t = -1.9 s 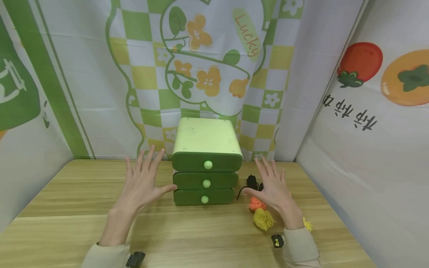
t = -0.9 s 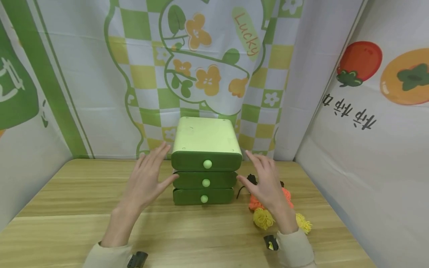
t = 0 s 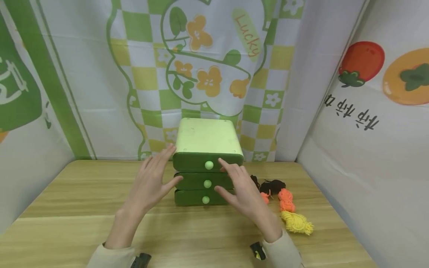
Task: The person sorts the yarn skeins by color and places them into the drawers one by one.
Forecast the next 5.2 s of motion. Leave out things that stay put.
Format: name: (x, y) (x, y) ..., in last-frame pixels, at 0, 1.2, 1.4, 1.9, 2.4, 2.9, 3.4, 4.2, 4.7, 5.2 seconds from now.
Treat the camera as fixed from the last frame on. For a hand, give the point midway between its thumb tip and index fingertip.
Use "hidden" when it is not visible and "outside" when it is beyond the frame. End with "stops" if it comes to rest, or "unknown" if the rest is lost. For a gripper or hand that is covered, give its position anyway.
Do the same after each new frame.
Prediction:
green top drawer with round knob: (208, 163) (208, 163) (208, 163) (208, 165) (209, 173) (209, 178) stops
right hand: (211, 173) (203, 175) (201, 174) (202, 173) (205, 179) (206, 183) (206, 185) (226, 182) (241, 183) (249, 178)

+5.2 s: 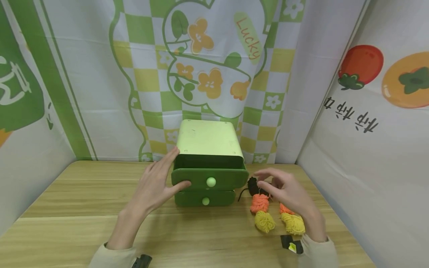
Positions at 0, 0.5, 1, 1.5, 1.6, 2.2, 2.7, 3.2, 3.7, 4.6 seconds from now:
black yarn skein: (253, 186) (253, 186) (253, 186) (253, 186) (253, 186) (253, 186) (251, 188) (249, 188) (249, 188) (248, 178)
right hand: (249, 179) (250, 174) (245, 169) (246, 169) (246, 169) (245, 177) (244, 185) (242, 187) (243, 187) (241, 172)

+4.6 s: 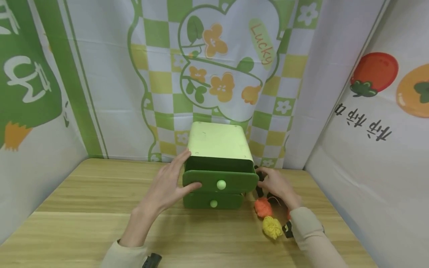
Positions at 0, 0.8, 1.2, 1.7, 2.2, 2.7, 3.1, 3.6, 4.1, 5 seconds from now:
black yarn skein: (260, 182) (262, 167) (261, 155) (243, 145) (221, 149) (211, 152) (206, 155) (204, 158) hidden hidden
right hand: (250, 175) (252, 164) (252, 153) (234, 147) (212, 152) (204, 156) (203, 162) (200, 167) (203, 163) (224, 153)

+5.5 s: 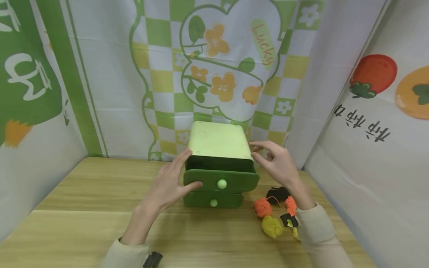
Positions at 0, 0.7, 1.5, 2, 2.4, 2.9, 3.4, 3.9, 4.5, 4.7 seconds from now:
right hand: (244, 150) (259, 156) (263, 174) (265, 182) (266, 188) (269, 194) (274, 200) (274, 194) (273, 187) (273, 184)

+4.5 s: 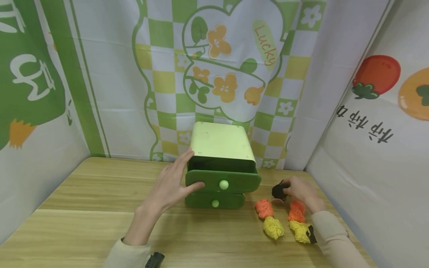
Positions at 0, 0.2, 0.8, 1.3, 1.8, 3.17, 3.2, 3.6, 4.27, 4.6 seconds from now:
black yarn skein: (280, 191) (281, 189) (277, 174) (276, 167) (270, 158) (239, 159) (239, 159) (237, 160) hidden hidden
right hand: (275, 188) (275, 185) (273, 170) (271, 165) (266, 157) (236, 159) (235, 159) (232, 162) stops

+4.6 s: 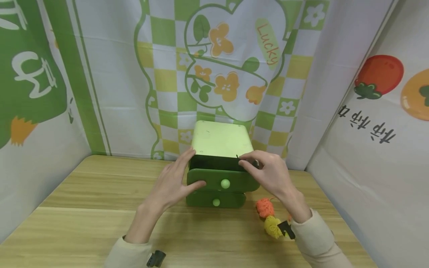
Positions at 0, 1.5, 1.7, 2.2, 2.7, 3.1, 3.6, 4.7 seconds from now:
right hand: (233, 161) (245, 165) (245, 166) (239, 170) (224, 183) (219, 186) stops

